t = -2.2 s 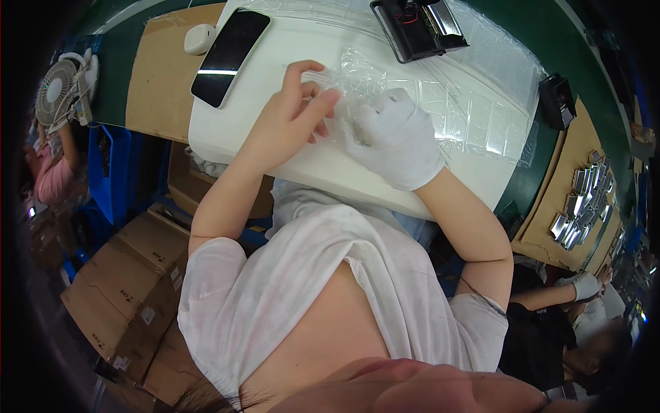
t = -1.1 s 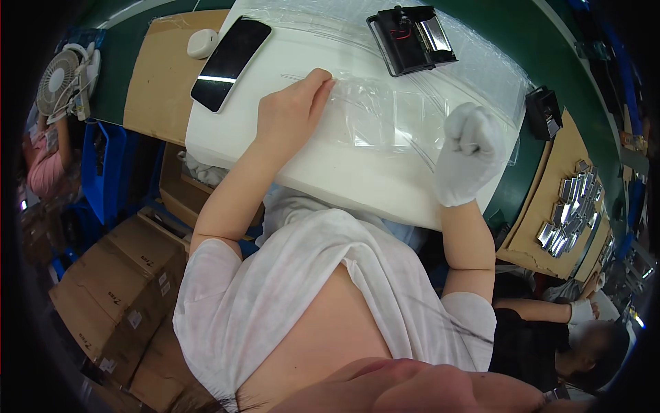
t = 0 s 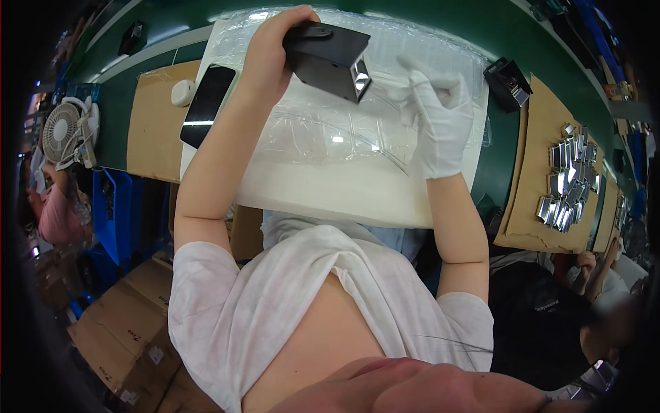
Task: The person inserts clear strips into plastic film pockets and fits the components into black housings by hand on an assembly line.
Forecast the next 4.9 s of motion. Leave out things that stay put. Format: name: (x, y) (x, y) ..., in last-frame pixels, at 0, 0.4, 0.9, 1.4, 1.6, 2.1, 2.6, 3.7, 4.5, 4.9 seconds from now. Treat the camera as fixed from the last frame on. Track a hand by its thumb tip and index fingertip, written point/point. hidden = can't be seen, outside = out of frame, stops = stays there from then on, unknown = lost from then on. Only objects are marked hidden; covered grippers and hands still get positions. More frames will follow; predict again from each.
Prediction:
black lamp housing: (328, 60) (338, 86) (327, 94) (336, 96) (342, 98) (341, 95) (345, 97) hidden hidden hidden
clear plastic film strip with panes: (332, 136) (332, 136) (332, 136) (332, 136) (332, 136) (332, 136) (332, 136) (332, 136) (319, 126) (336, 124)
clear plastic pane: (397, 83) (397, 113) (408, 79) (419, 79) (392, 68) (403, 64) (373, 96) hidden hidden hidden
left hand: (314, 27)/(321, 30) (326, 33)/(337, 41) (317, 37)/(327, 48) (327, 38)/(327, 53) (334, 43)/(335, 55) (333, 42)/(338, 53) (340, 43)/(348, 53) (310, 58)/(289, 55) (287, 132)/(267, 132) (290, 134)/(269, 130)
right hand: (411, 80)/(418, 82) (403, 116)/(416, 111) (432, 92)/(412, 51) (424, 83)/(426, 58) (409, 81)/(419, 48) (396, 89)/(423, 49) (391, 95)/(390, 80) (345, 130)/(347, 117) (326, 158)/(314, 153) (379, 132)/(376, 129)

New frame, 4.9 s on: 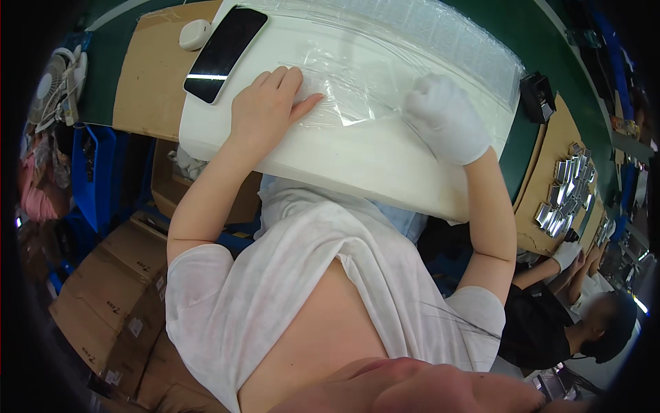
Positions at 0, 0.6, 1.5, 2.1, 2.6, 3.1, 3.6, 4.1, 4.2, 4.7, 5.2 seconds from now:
clear plastic film strip with panes: (369, 95) (389, 102) (377, 101) (377, 101) (352, 104) (365, 110) (379, 124) (388, 138) stops
left hand: (317, 96)/(293, 89) (300, 100)/(285, 95) (283, 94)/(270, 98) (286, 96)/(278, 93) (312, 125)/(294, 100) (314, 129)/(298, 95) (309, 132)/(298, 101) unknown
right hand: (416, 113)/(414, 109) (514, 127)/(516, 119) (452, 226)/(455, 226) (464, 218)/(460, 221) (355, 107)/(362, 93) (380, 88)/(384, 77) (397, 107)/(408, 109) (426, 146)/(440, 143) (435, 141)/(445, 140) (495, 158)/(498, 162) (409, 158)/(429, 157)

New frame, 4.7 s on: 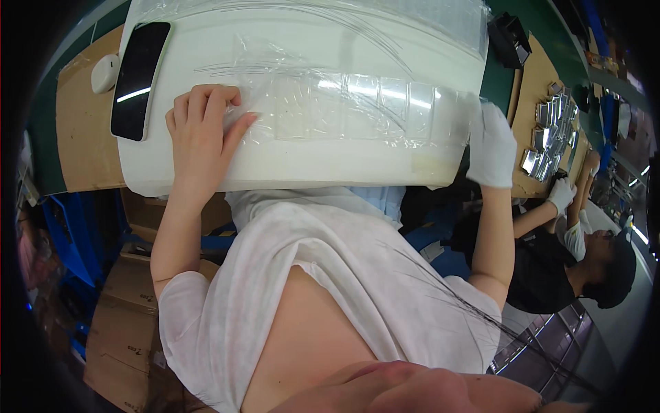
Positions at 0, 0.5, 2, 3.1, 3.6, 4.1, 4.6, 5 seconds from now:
clear plastic film strip with panes: (351, 107) (349, 106) (333, 99) (327, 78) (336, 81) (340, 82) (344, 85) (346, 86)
left hand: (250, 117)/(235, 100) (249, 113)/(234, 96) (227, 91)/(202, 77) (385, 172)/(397, 159) (385, 169)/(393, 160) stops
right hand: (470, 113)/(475, 116) (372, 130)/(394, 124) (412, 131)/(424, 132) (424, 130)/(435, 130) (434, 139)/(441, 131) (448, 135)/(454, 128) (454, 146)/(461, 141) (461, 155)/(467, 153)

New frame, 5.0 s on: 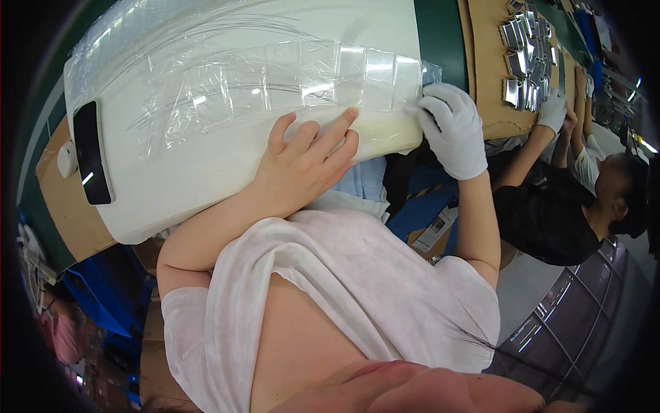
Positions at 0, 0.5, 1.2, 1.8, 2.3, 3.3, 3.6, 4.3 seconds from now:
clear plastic film strip with panes: (287, 78) (289, 81) (293, 84) (278, 82) (309, 141) (334, 96) (334, 91) (315, 108)
left hand: (338, 149)/(340, 139) (338, 152)/(341, 140) (342, 153)/(339, 139) (414, 94)/(420, 87) (417, 84)/(406, 78) (385, 27)/(362, 40) (378, 22)/(350, 33) (321, 56)/(300, 77)
right hand: (423, 107)/(428, 103) (436, 104)/(435, 96) (437, 98)/(448, 82) (447, 102)/(470, 86) (424, 100)/(430, 86) (427, 93)/(416, 87) (435, 91)/(424, 86) (423, 89)/(415, 98)

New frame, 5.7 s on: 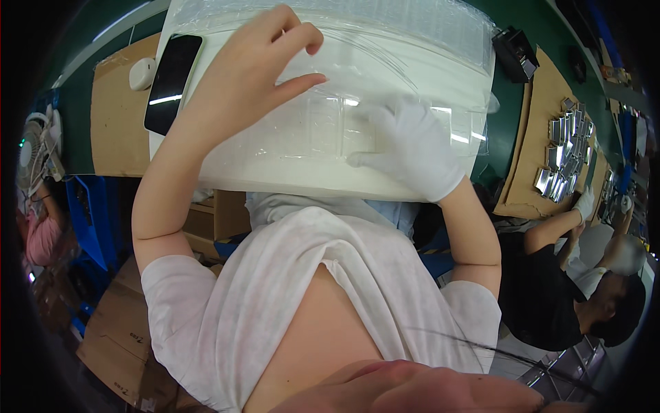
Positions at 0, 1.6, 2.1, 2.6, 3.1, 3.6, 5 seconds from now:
black lamp housing: hidden hidden outside (328, 36) (375, 10) hidden hidden
clear plastic film strip with panes: (330, 126) (333, 104) (333, 104) (333, 104) (333, 104) (350, 108) (343, 118)
clear plastic pane: hidden hidden (466, 24) (400, 18) hidden hidden hidden
left hand: (318, 59)/(312, 47) outside outside outside outside (380, 45)/(366, 51) (364, 68)/(385, 64)
right hand: (363, 156)/(365, 114) (472, 147)/(466, 143) (455, 34)/(449, 32) (394, 31)/(395, 41) (421, 40)/(422, 39) (381, 143)/(382, 120) (424, 167)/(427, 158)

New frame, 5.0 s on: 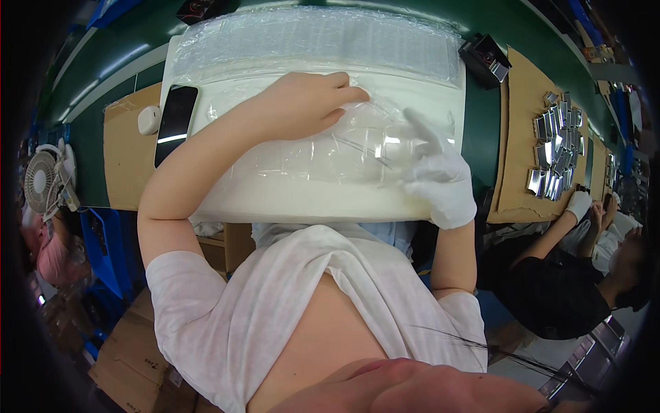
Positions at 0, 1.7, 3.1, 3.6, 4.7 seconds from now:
black lamp housing: (201, 7) (411, 70) (368, 5) hidden hidden
left hand: (338, 103)/(358, 96) (391, 109)/(439, 22) (357, 35)/outside (314, 24)/outside (346, 114)/(367, 100)
right hand: (400, 186)/(402, 177) (446, 79)/(442, 82) (398, 173)/(399, 155) (382, 149)/(376, 122) (434, 127)/(437, 109)

